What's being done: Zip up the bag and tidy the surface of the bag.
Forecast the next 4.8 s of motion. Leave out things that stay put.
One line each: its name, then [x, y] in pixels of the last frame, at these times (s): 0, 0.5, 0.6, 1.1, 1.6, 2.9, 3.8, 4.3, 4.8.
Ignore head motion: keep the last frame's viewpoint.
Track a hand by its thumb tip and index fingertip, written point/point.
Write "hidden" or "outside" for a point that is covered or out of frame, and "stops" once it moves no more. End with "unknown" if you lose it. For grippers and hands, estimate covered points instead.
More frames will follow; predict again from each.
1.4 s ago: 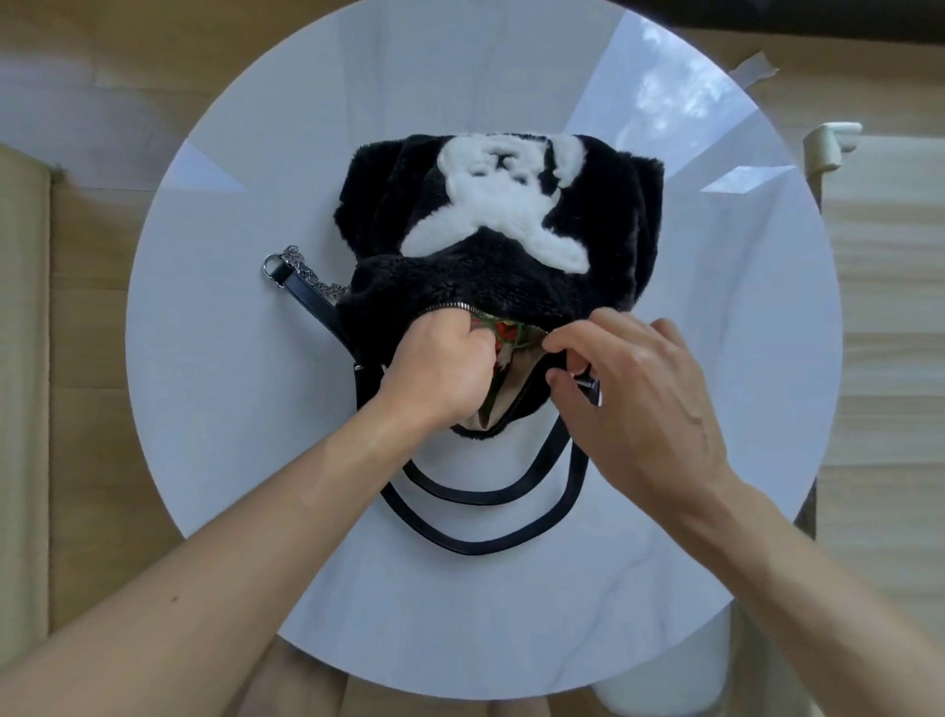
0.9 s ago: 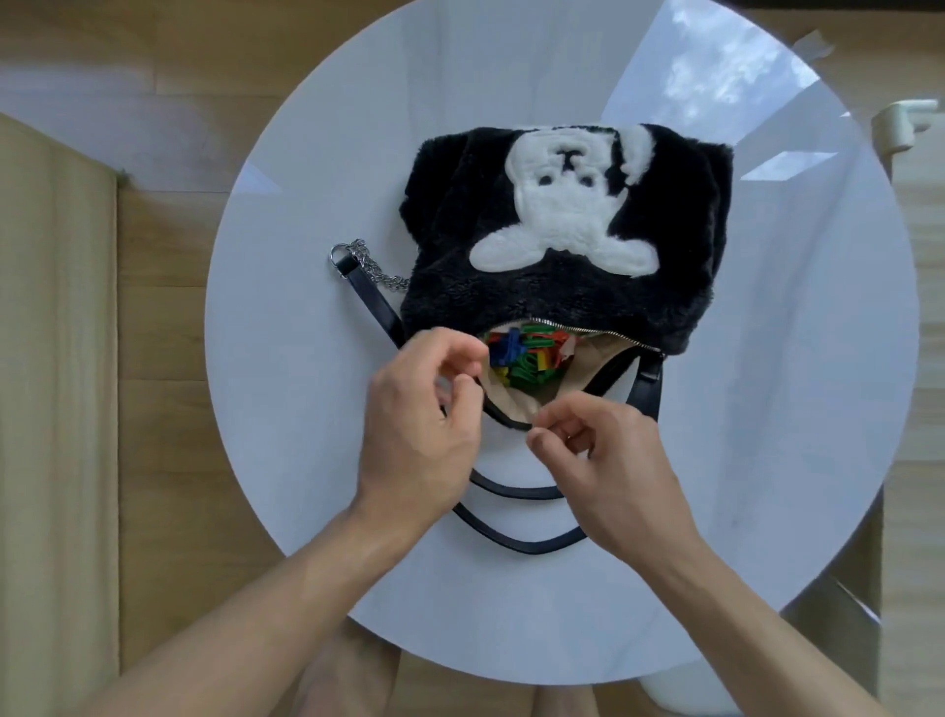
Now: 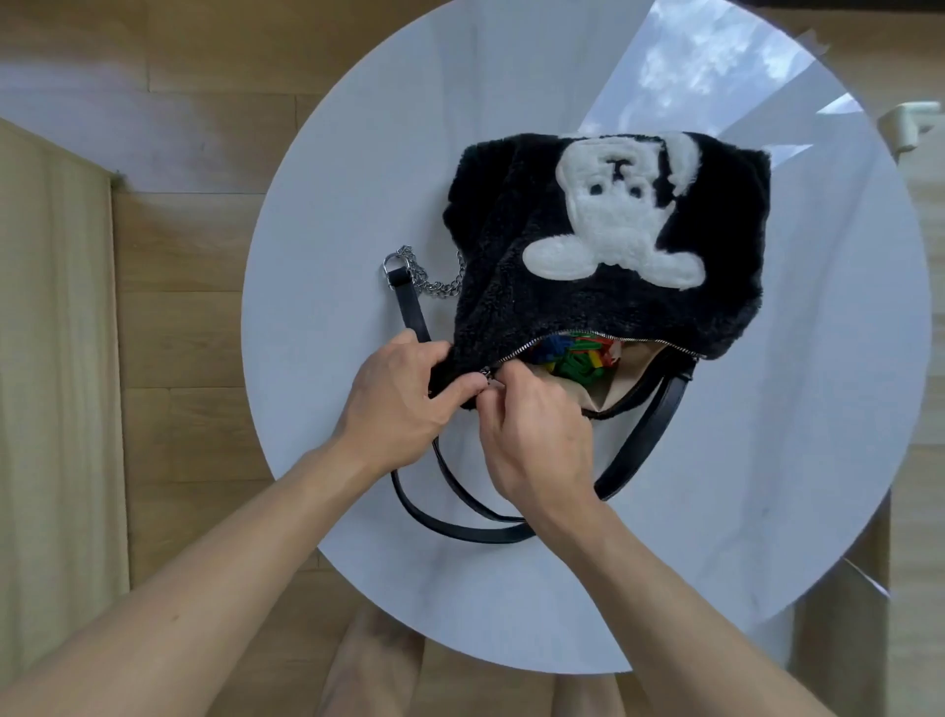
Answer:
left hand: [487, 367]/[454, 387] [445, 352]/[413, 371] [436, 337]/[408, 355] [608, 386]/[612, 338] [615, 348]/[630, 331] [652, 345]/[634, 329] [488, 374]/[476, 258] [530, 313]/[513, 273] [595, 307]/[576, 200]
right hand: [491, 377]/[500, 402] [599, 368]/[611, 408] [675, 369]/[684, 413] [701, 400]/[731, 370] [761, 378]/[777, 371] [652, 384]/[634, 412] [710, 348]/[708, 370] [760, 323]/[778, 282] [677, 302]/[715, 229]

